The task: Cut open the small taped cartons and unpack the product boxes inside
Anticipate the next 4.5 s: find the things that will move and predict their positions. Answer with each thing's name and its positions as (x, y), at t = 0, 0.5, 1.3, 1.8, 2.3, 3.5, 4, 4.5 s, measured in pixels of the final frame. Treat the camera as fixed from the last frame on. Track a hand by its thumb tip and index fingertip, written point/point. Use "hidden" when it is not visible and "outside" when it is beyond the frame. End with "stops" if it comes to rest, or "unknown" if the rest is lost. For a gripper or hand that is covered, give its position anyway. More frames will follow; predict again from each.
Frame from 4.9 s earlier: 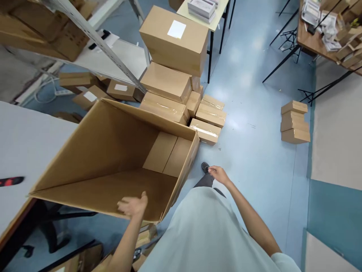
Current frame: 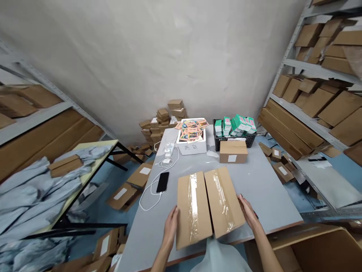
taped brown carton: (193, 209) (204, 189) hidden hidden hidden hidden hidden hidden
left hand: (176, 208)/(179, 205) (232, 236)/(229, 228) unknown
right hand: (241, 196)/(236, 196) outside unknown

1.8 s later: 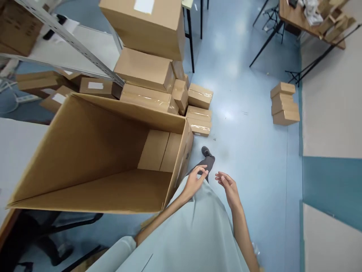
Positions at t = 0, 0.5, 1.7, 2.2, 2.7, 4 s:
large taped carton with white label: (145, 24) (145, 24) (135, 5) (125, 4) (124, 61) (119, 75)
left hand: (207, 170)/(205, 173) (206, 113)/(206, 115) unknown
right hand: (222, 175)/(218, 173) (228, 105)/(226, 110) outside/(174, 14) (171, 51)/(160, 30) (180, 53)/(173, 31) (220, 65)/(223, 70)

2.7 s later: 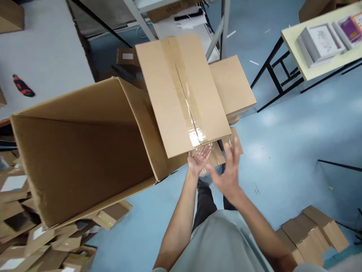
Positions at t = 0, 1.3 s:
large taped carton with white label: (182, 94) (164, 103)
left hand: (192, 148)/(203, 144) (249, 170)/(247, 165)
right hand: (206, 164)/(225, 139) (267, 170)/(267, 170)

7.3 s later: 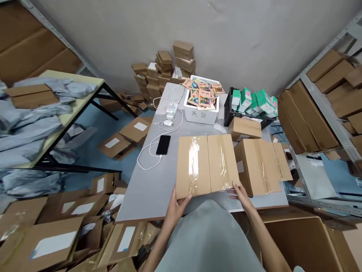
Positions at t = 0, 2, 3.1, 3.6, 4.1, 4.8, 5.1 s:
taped brown carton: (193, 166) (197, 132) stops
taped brown carton: (223, 162) (222, 132) stops
large taped carton with white label: (257, 167) (257, 167) (257, 167) (256, 163) (243, 138) stops
small taped carton: (281, 162) (281, 162) (281, 162) (281, 158) (264, 137) stops
small oblong taped carton with white label: (246, 129) (262, 121) (209, 183) (212, 181) (212, 181) (211, 184) (209, 186)
left hand: (190, 193)/(178, 182) (259, 124)/(251, 110) (208, 185)/(204, 173) (254, 194)/(248, 177) (234, 160)/(231, 160) (182, 184)/(179, 183) (190, 190)/(189, 186)
right hand: (232, 182)/(231, 180) (274, 126)/(276, 127) (264, 190)/(261, 183) (284, 168)/(282, 169) (269, 147)/(267, 148) (231, 193)/(227, 189) (222, 200)/(222, 188)

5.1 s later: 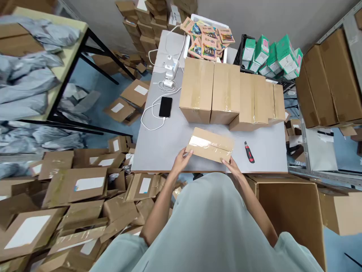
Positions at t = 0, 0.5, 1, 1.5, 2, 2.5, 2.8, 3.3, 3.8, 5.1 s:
small oblong taped carton with white label: (210, 145) (197, 156) (198, 155) (194, 157) (191, 154) (194, 149) (194, 148) (194, 152) (195, 150) (208, 161)
left hand: (192, 149)/(191, 147) (185, 155)/(182, 148) (180, 166)/(184, 163) (177, 165)/(180, 160) (170, 158)/(173, 149) (163, 151)/(172, 148) (165, 154)/(177, 152) (166, 153)/(177, 150) (167, 157)/(179, 155) unknown
right hand: (222, 159)/(223, 151) (218, 156)/(221, 146) (216, 164)/(218, 159) (212, 172)/(213, 165) (217, 161)/(220, 152) (224, 157)/(221, 152) (219, 160)/(215, 156) (223, 159)/(218, 154) (221, 163)/(215, 159) (229, 166)/(234, 159)

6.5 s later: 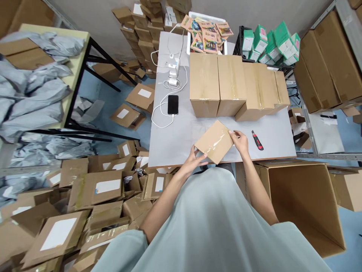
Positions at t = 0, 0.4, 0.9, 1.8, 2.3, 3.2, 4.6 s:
small oblong taped carton with white label: (214, 142) (216, 136) (234, 136) (201, 143) (213, 137) (221, 139) (209, 143)
left hand: (207, 153)/(192, 141) (202, 155)/(202, 150) (215, 140)/(214, 139) (176, 145)/(180, 146) (194, 138)/(194, 137) (200, 137)/(202, 138) (183, 141)/(186, 138)
right hand: (229, 131)/(231, 131) (221, 118)/(222, 119) (253, 128)/(251, 125) (221, 136)/(218, 132) (228, 139)/(232, 130) (242, 144)/(242, 137) (233, 145)/(229, 140)

